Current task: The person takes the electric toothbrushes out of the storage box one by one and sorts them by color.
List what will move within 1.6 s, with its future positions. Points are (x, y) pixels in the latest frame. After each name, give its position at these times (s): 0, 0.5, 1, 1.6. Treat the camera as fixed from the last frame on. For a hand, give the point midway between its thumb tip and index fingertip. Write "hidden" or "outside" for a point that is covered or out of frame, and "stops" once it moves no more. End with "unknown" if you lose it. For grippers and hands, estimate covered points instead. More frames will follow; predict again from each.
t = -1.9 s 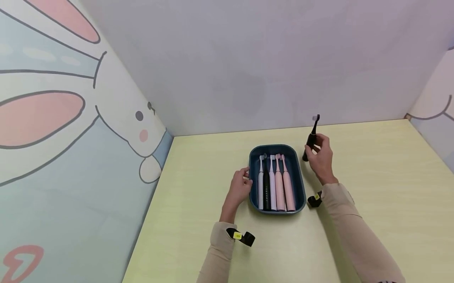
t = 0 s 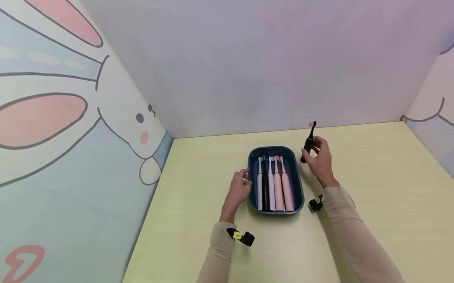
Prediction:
right hand: (311, 144) (320, 146) (321, 149) (311, 151)

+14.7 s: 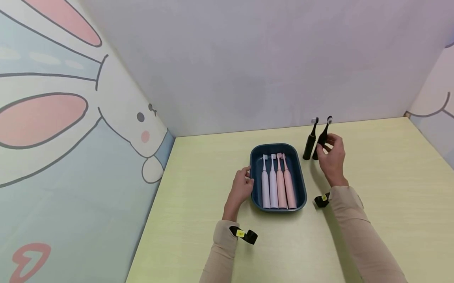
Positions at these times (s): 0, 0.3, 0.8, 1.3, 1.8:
right hand: (327, 139) (327, 139) (331, 140) (334, 143) (329, 148)

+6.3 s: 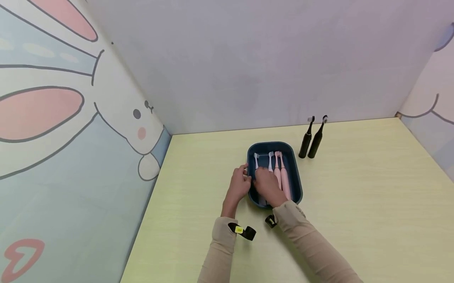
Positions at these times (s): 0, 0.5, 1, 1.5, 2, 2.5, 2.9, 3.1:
white electric toothbrush: (258, 177) (257, 175) (259, 172) (260, 167) (263, 161) (270, 156) (280, 151) (283, 149)
right hand: (257, 179) (258, 175) (259, 169) (260, 164) (264, 159) (271, 153) (282, 149) (284, 148)

